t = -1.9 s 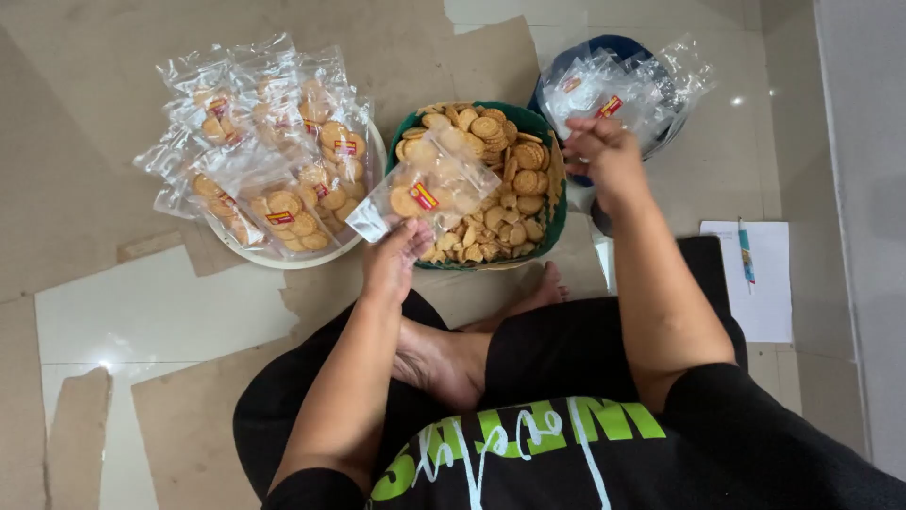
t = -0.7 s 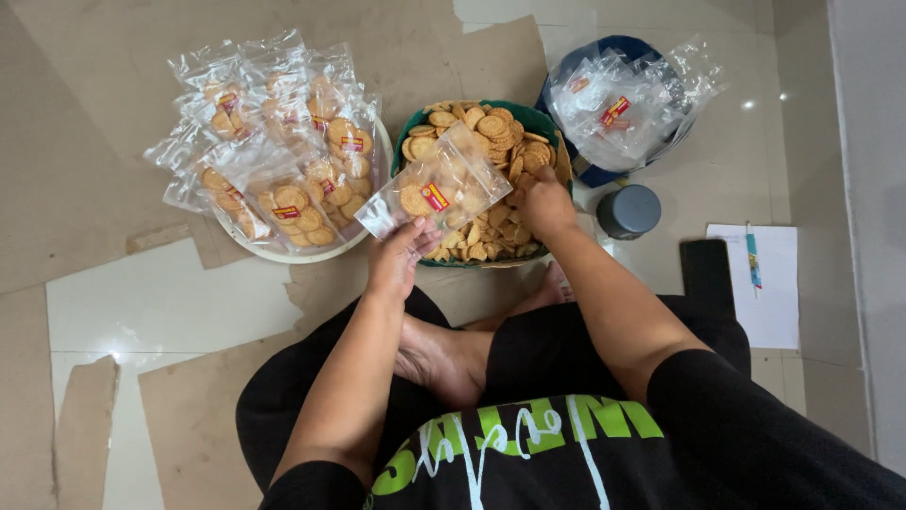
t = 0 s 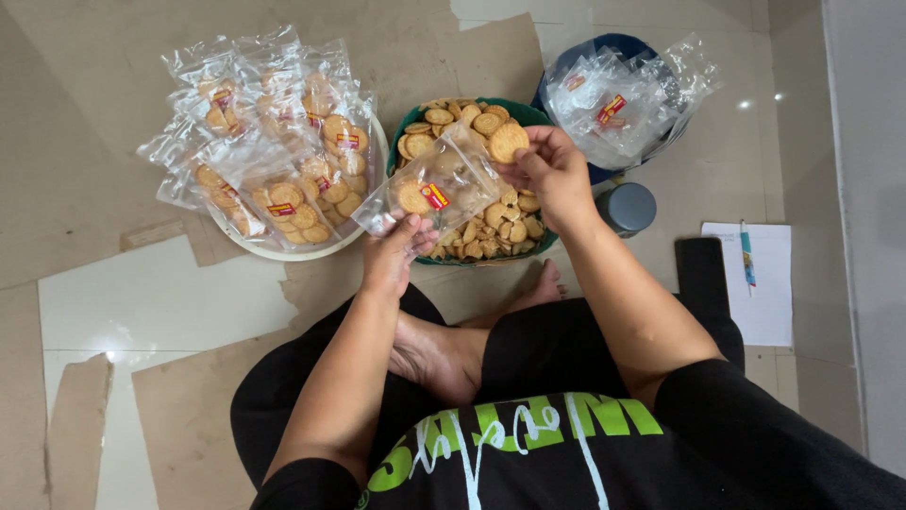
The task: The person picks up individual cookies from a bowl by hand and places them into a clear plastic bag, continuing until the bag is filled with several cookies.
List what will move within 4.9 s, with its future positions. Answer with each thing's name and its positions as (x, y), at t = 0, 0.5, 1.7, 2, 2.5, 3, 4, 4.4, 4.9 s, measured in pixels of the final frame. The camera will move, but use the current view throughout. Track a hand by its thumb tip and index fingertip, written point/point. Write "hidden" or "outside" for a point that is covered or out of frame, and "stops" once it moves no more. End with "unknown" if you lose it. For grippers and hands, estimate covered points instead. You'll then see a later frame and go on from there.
clear plastic bag with red label: (430, 190) (429, 192) (443, 214) (444, 214) (442, 211) (453, 206) (485, 230) (492, 232) (467, 184)
round golden cookie: (508, 143) (505, 153) (468, 222) (465, 223) (463, 221) (466, 219) (488, 266) (489, 278) (440, 220)
left hand: (415, 213)/(411, 220) (418, 216)/(412, 219) (435, 225)/(427, 227) (434, 223)/(427, 226) (432, 222)/(426, 227) (380, 197)/(428, 207) (485, 257)/(485, 243) (479, 269)/(485, 258) (422, 210)/(426, 196)
right hand: (519, 151)/(522, 134) (519, 156)/(516, 134) (480, 232)/(467, 207) (480, 230)/(468, 199) (480, 226)/(476, 205) (496, 213)/(487, 204) (495, 206)/(501, 195) (499, 204)/(503, 194) (509, 157)/(510, 164)

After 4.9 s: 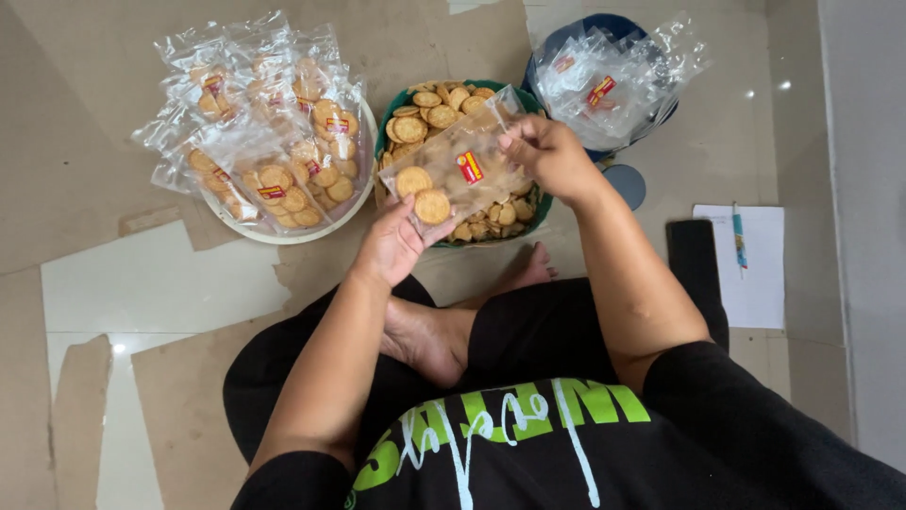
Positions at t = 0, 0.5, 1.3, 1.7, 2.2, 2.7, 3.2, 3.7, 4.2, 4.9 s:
clear plastic bag with red label: (460, 169) (406, 154) (407, 146) (408, 161) (429, 178) (441, 190) stops
round golden cookie: (432, 207) (389, 206) (393, 203) (390, 214) (398, 219) stops
round golden cookie: hidden hidden hidden hidden (534, 133) (513, 149) (515, 146) (510, 161) (494, 163) (467, 182)
left hand: (413, 196)/(418, 181) (365, 193)/(370, 190) (368, 196)/(368, 190) (376, 198)/(375, 200) (391, 201)/(389, 198) (405, 200)/(398, 197) (400, 200)/(393, 199) (400, 201)/(394, 197) stops
right hand: (503, 140)/(505, 148) (484, 177)/(485, 173) (417, 211)/(421, 202) (456, 189)/(450, 176) (542, 137)/(543, 136) (515, 151)/(530, 130) (519, 148)/(529, 124) (512, 156)/(511, 135) (501, 161)/(510, 157) (486, 193)/(486, 172)

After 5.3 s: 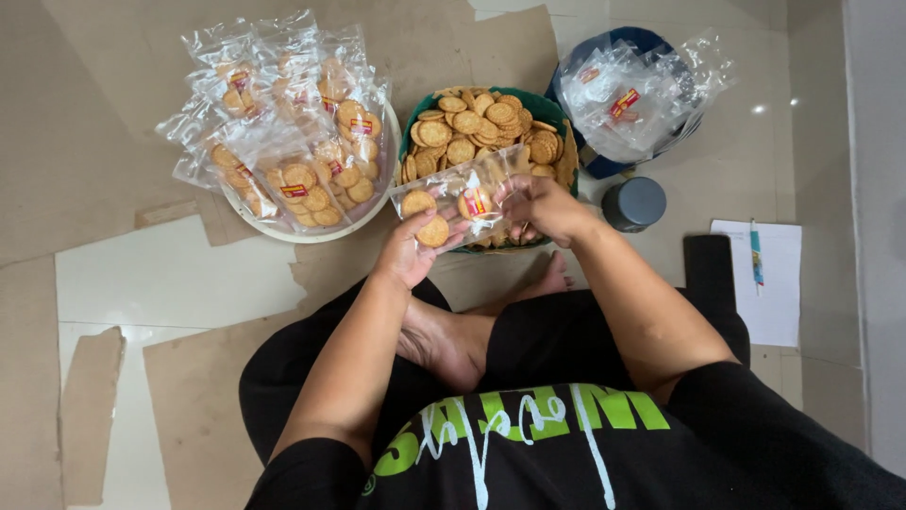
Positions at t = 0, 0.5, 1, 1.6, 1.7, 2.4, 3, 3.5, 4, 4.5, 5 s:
clear plastic bag with red label: (460, 198) (464, 202) (464, 204) (463, 204) (463, 204) (464, 205) (467, 198) (422, 169) stops
round golden cookie: (432, 231) (439, 235) (435, 234) (434, 234) (434, 234) (439, 236) (444, 238) (405, 221) stops
round golden cookie: (474, 204) (460, 206) (457, 200) (453, 199) (453, 203) (454, 206) (449, 199) (398, 182) (399, 184) (393, 183) (400, 185)
round golden cookie: hidden hidden hidden hidden hidden hidden hidden hidden hidden (504, 169) (519, 136)
left hand: (432, 206)/(439, 198) (449, 226)/(443, 201) (423, 197)/(436, 205) (425, 203)/(431, 200) (425, 204)/(428, 191) (429, 199)/(438, 206) (454, 215)/(446, 210) (399, 195)/(402, 197) stops
right hand: (509, 214)/(500, 200) (485, 228)/(486, 207) (475, 223)/(480, 209) (477, 213)/(474, 189) (479, 213)/(472, 187) (471, 209)/(480, 206) (494, 206)/(482, 191) (564, 140)/(558, 125) (489, 206)/(495, 186) (521, 180)/(500, 164) (538, 152)/(531, 130)

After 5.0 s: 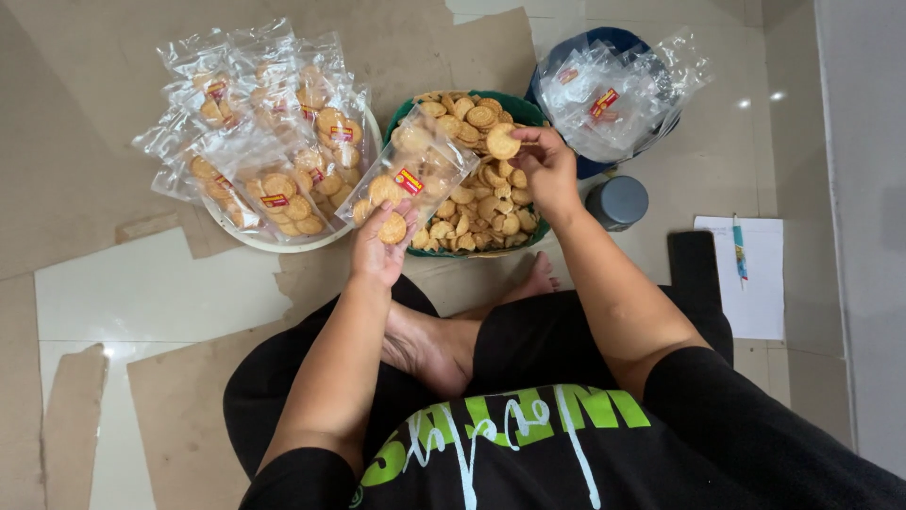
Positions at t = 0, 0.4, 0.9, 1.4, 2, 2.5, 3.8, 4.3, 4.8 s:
clear plastic bag with red label: (409, 177) (413, 182) (423, 188) (428, 193) (434, 198) (438, 200) (440, 203) (443, 203) (446, 207)
round golden cookie: (392, 228) (395, 230) (401, 232) (403, 235) (409, 236) stops
round golden cookie: (386, 191) (391, 193) (399, 196) (404, 198) (414, 200) (421, 200) (423, 202) stops
round golden cookie: (503, 140) (505, 132) (492, 146) (486, 163) (475, 187) (464, 203) (446, 218) (438, 220) (437, 228)
left hand: (385, 201)/(394, 203) (391, 204)/(397, 206) (404, 205)/(404, 208) (408, 208)/(406, 210) (417, 212)/(415, 212) (429, 224)/(419, 212) (422, 218)/(417, 211) (399, 194)/(423, 200) (414, 203)/(423, 203)
right hand: (521, 155)/(514, 134) (513, 139)/(514, 131) (502, 145)/(507, 127) (492, 157)/(498, 143) (471, 187)/(478, 156) (472, 209)/(467, 176) (475, 214)/(466, 200) (477, 218)/(464, 204) (494, 230)/(467, 211)

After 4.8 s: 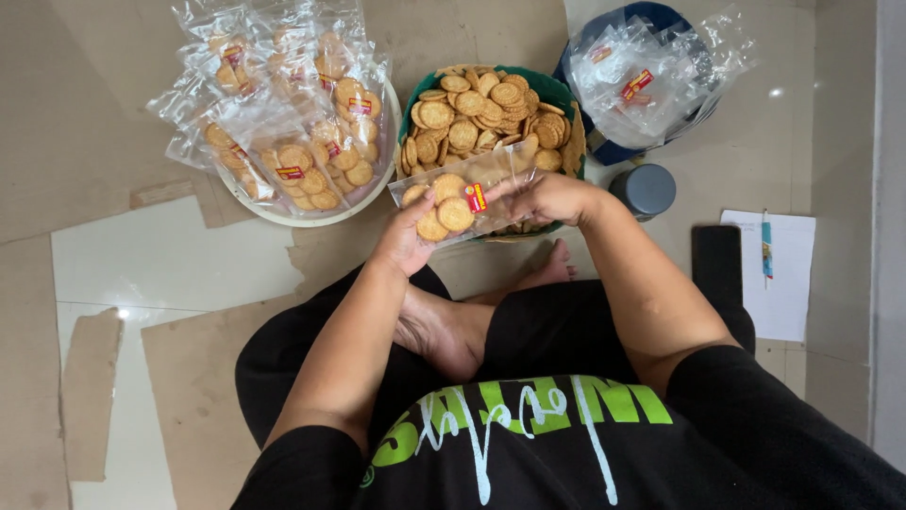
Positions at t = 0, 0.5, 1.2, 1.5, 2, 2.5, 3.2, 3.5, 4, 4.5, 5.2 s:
clear plastic bag with red label: (466, 193) (467, 192) (421, 147) (423, 146) (426, 153) (431, 167) (462, 188) (464, 193) (468, 204) (481, 200) (479, 207)
round golden cookie: (432, 225) (436, 227) (403, 209) (409, 209) (413, 213) (415, 220) (429, 228) (431, 231) (437, 235) (447, 232) (448, 240)
round golden cookie: (449, 188) (449, 187) (393, 164) (396, 164) (399, 170) (406, 178) (434, 187) (438, 193) (450, 199) (462, 196) (461, 205)
round golden cookie: (456, 214) (457, 213) (414, 182) (418, 182) (421, 187) (426, 197) (447, 210) (451, 216) (458, 222) (471, 220) (468, 227)
round golden cookie: hidden hidden hidden hidden hidden (505, 161) (545, 145) (535, 158) (508, 206) (522, 198) (516, 207)
left hand: (433, 187)/(442, 188) (451, 201)/(446, 195) (392, 178)/(397, 173) (394, 178)/(397, 174) (401, 182)/(402, 180) (406, 192)/(407, 187) (430, 201)/(431, 196) (436, 207)/(435, 202) (448, 211)/(444, 205) (377, 248)/(390, 198) (302, 207)/(303, 164)
right hand: (513, 219)/(487, 198) (519, 220)/(479, 185) (540, 142)/(537, 129) (494, 195)/(494, 185) (473, 181)/(475, 185) (517, 164)/(515, 162) (554, 149)/(569, 131) (544, 155)/(549, 140) (500, 209)/(494, 192) (520, 203)/(513, 186) (513, 211)/(504, 192)

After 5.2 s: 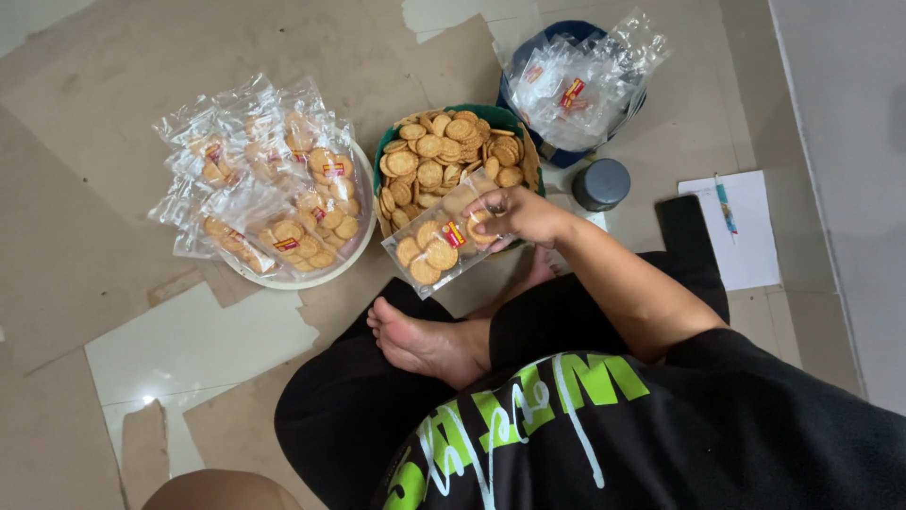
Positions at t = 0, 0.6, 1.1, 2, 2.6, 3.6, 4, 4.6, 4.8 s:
round golden cookie: (425, 269) (415, 244) (413, 260) (421, 271) (421, 276) stops
round golden cookie: (430, 234) (426, 212) (421, 223) (423, 232) (426, 239) stops
round golden cookie: (442, 254) (433, 233) (433, 244) (438, 251) (440, 258) stops
round golden cookie: (483, 225) (477, 213) (478, 218) (454, 224) (462, 238) (470, 247) (472, 247) (474, 254) (472, 242)
left hand: (273, 272)/(267, 233) (341, 261)/(308, 203) (395, 242)/(399, 237) (424, 248)/(419, 241) (432, 257)/(423, 244) (436, 263)/(428, 243) (436, 264)/(430, 244) (437, 268)/(431, 247) (434, 257)/(433, 242)
right hand: (479, 230)/(469, 213) (482, 222)/(467, 197) (483, 243)/(473, 193) (481, 219)/(480, 200) (481, 235)/(476, 221) (486, 248)/(476, 240) (483, 242)/(478, 232) (486, 244)/(484, 244) (491, 236)/(482, 227)

